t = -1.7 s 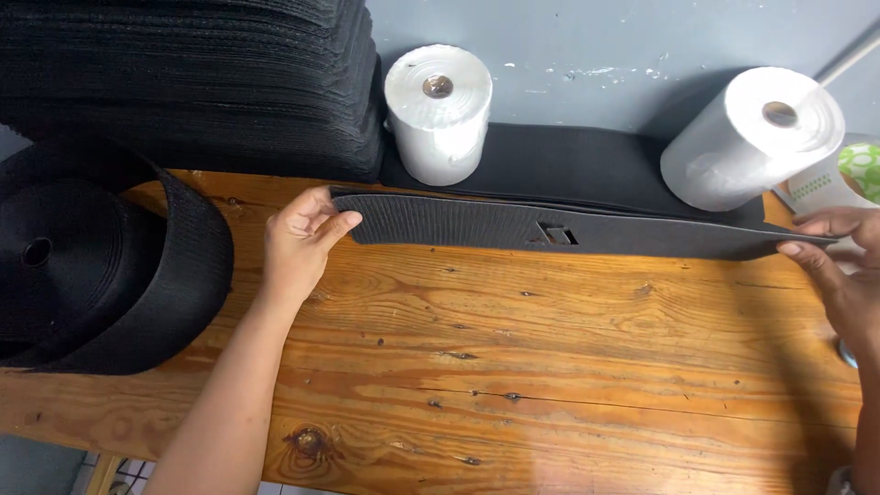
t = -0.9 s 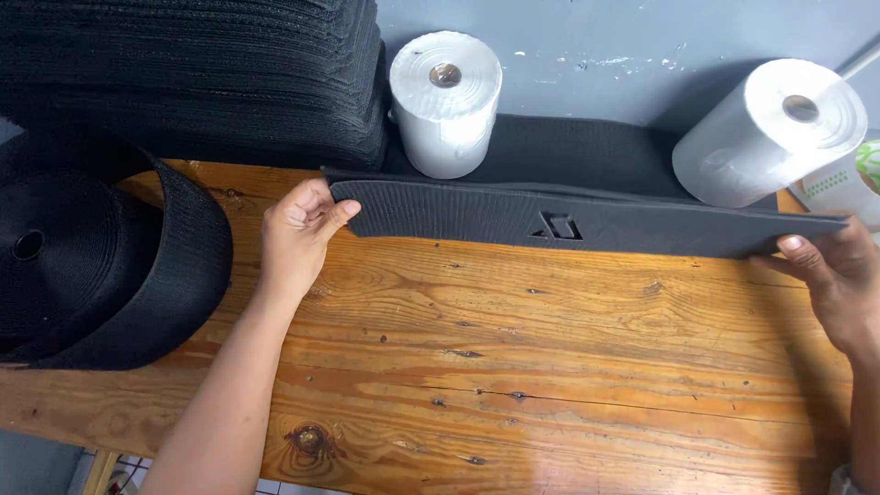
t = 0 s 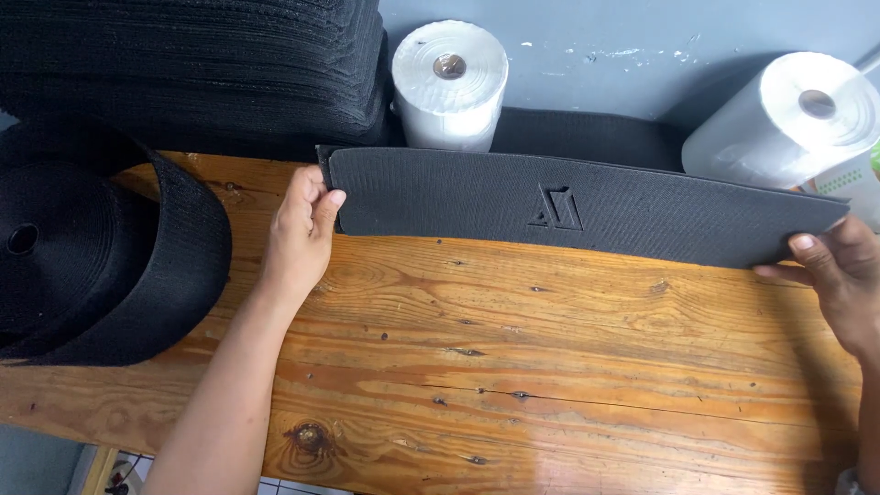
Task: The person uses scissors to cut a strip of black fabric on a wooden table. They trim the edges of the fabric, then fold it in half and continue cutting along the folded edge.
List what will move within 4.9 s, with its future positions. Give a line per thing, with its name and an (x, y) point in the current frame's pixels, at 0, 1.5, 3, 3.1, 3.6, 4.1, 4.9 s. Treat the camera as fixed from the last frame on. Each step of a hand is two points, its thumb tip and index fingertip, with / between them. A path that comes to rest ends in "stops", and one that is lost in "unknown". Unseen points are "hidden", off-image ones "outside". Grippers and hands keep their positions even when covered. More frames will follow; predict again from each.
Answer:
black fabric strip with cut-out logo: (564, 206) (550, 211) (572, 220) (570, 220) (573, 223) (573, 225) (561, 214)
left hand: (336, 194)/(334, 183) (329, 196)/(325, 201) (350, 207)/(345, 198) (353, 210)/(346, 199) (356, 215)/(350, 206) (356, 216)/(348, 220) (339, 203)/(328, 209)
right hand: (798, 237)/(790, 214) (792, 242)/(801, 253) (805, 246)/(813, 251) (803, 246)/(807, 246) (802, 244)/(814, 253) (803, 243)/(814, 256) (809, 236)/(818, 247)

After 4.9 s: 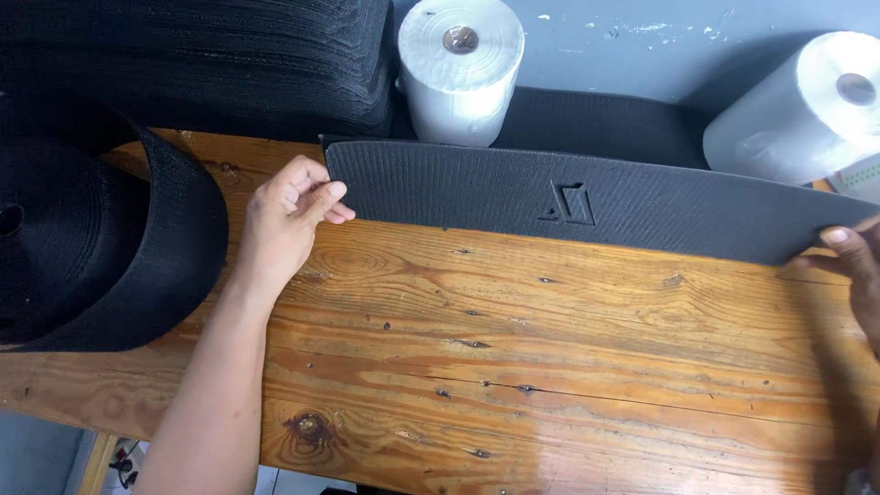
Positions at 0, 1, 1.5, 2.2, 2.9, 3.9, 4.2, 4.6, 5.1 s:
black fabric strip with cut-out logo: (575, 202) (573, 203) (574, 213) (549, 222) (523, 221) (536, 219) (548, 199) stops
left hand: (342, 188)/(330, 193) (338, 189)/(331, 192) (346, 198)/(341, 192) (331, 198)/(326, 193) (303, 185)/(298, 179) (311, 183)/(307, 178) (302, 172)/(297, 171) stops
right hand: (833, 230)/(842, 241) (836, 233)/(842, 242) (821, 236)/(833, 251) (791, 251)/(802, 272) (763, 261)/(774, 292) (775, 256)/(784, 287) (805, 246)/(823, 267) (792, 251)/(798, 264) (796, 249)/(804, 259)

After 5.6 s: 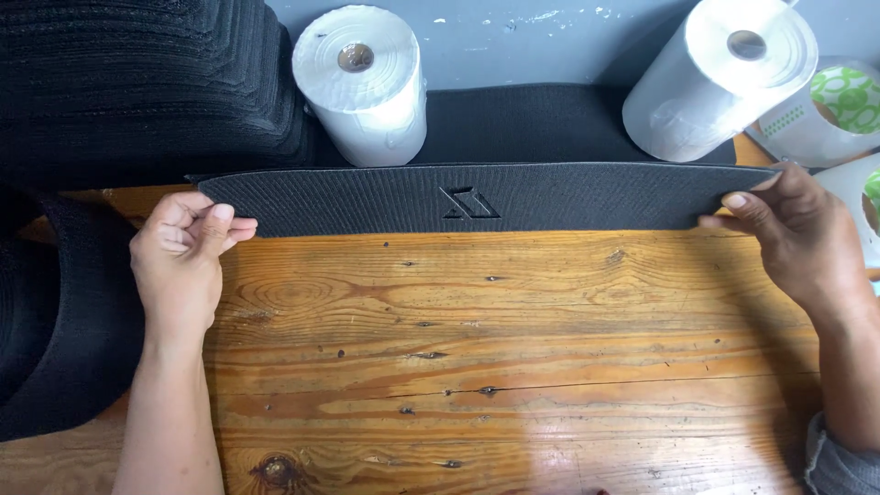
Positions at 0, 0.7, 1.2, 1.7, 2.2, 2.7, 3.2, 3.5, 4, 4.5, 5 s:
black fabric strip with cut-out logo: (477, 199) (505, 194) (508, 199) (501, 209) (483, 210) (482, 213) (480, 216) (491, 216) (515, 211) stops
left hand: (225, 207)/(217, 209) (265, 211)/(259, 213) (269, 217)/(262, 215) (264, 220)/(257, 221) (243, 209)/(243, 201) (245, 211)/(244, 200) (245, 214)/(235, 211) (256, 217)/(247, 216) (281, 222)/(272, 219) stops
right hand: (731, 195)/(750, 207) (755, 183)/(769, 189) (756, 185)/(740, 153) (737, 196)/(759, 204) (720, 198)/(729, 211) (720, 203)/(736, 210) (716, 199)/(725, 212) (726, 194)/(729, 205) (755, 183)/(763, 182) stops

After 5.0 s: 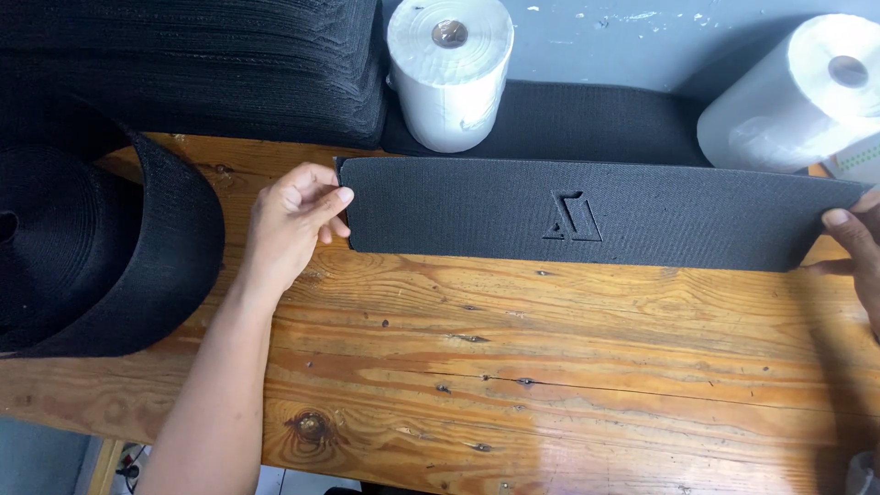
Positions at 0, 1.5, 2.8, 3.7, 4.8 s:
black fabric strip with cut-out logo: (579, 213) (541, 232) (570, 226) (574, 204) (561, 258)
left hand: (348, 196)/(340, 190) (322, 200)/(316, 198) (349, 208)/(344, 204) (330, 184)/(315, 189) (329, 239)/(314, 246)
right hand: (832, 217)/(837, 222) (780, 243)/(786, 263) (800, 224)/(806, 227) (843, 213)/(824, 201) (797, 248)/(814, 276)

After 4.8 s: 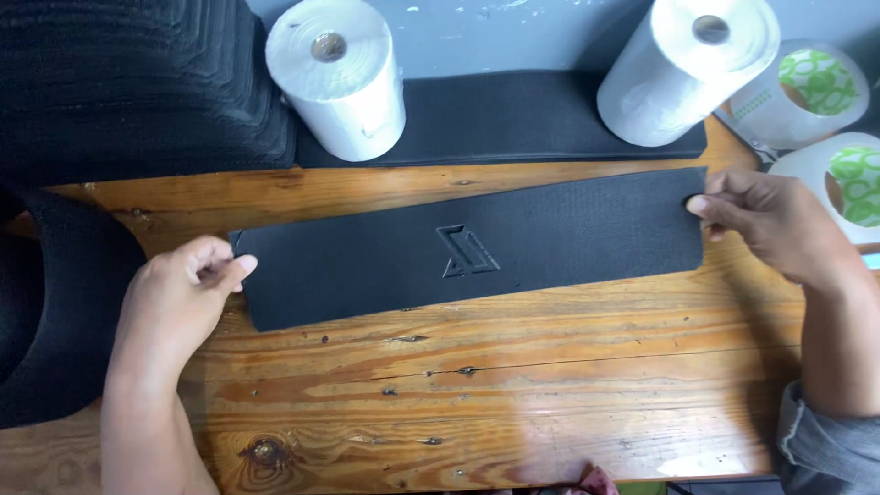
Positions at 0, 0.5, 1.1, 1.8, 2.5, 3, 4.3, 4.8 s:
black fabric strip with cut-out logo: (477, 247) (453, 271) (390, 308) (377, 302) (377, 302) (373, 302) stops
left hand: (249, 265)/(236, 275) (241, 290)/(192, 246) (521, 236)/(491, 227) (498, 226)/(468, 231) (498, 226)/(466, 233) stops
right hand: (691, 203)/(709, 226) (659, 218)/(680, 235) (581, 245)/(584, 246) (574, 251)/(565, 242) (589, 232)/(583, 232) (788, 179)/(844, 133) (791, 178)/(806, 158) (768, 196)/(797, 169)

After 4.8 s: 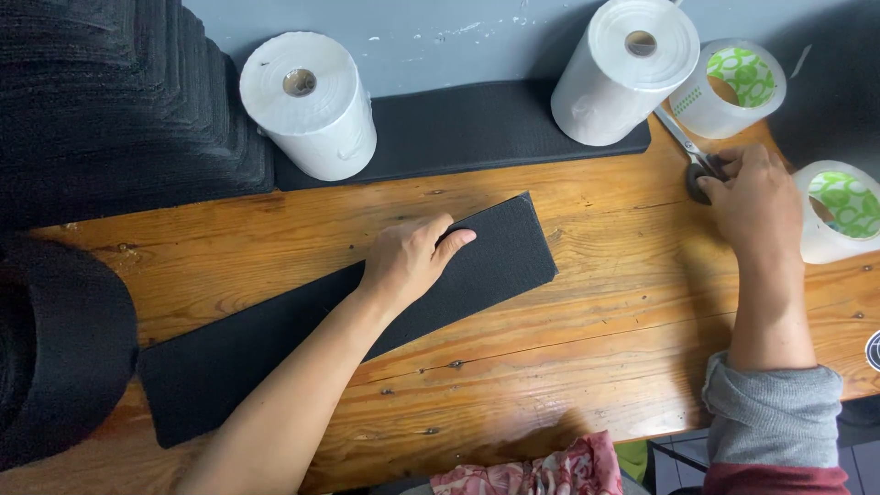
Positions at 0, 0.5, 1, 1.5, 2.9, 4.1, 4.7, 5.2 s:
black fabric strip with cut-out logo: (360, 315) (359, 314) (353, 310) (355, 308) (339, 294) stops
black-handled scissors: (694, 154) (692, 163) (749, 115) (562, 177) (550, 248) stops
left hand: (470, 235)/(437, 242) (464, 231)/(432, 239) (453, 222)/(427, 229) (452, 216)/(428, 231) (425, 200)/(391, 217) stops
right hand: (706, 185)/(727, 159) (700, 190)/(724, 186) (690, 173)/(716, 154) (527, 230)/(543, 198) (558, 278)/(561, 284) (546, 287)/(571, 268) stops

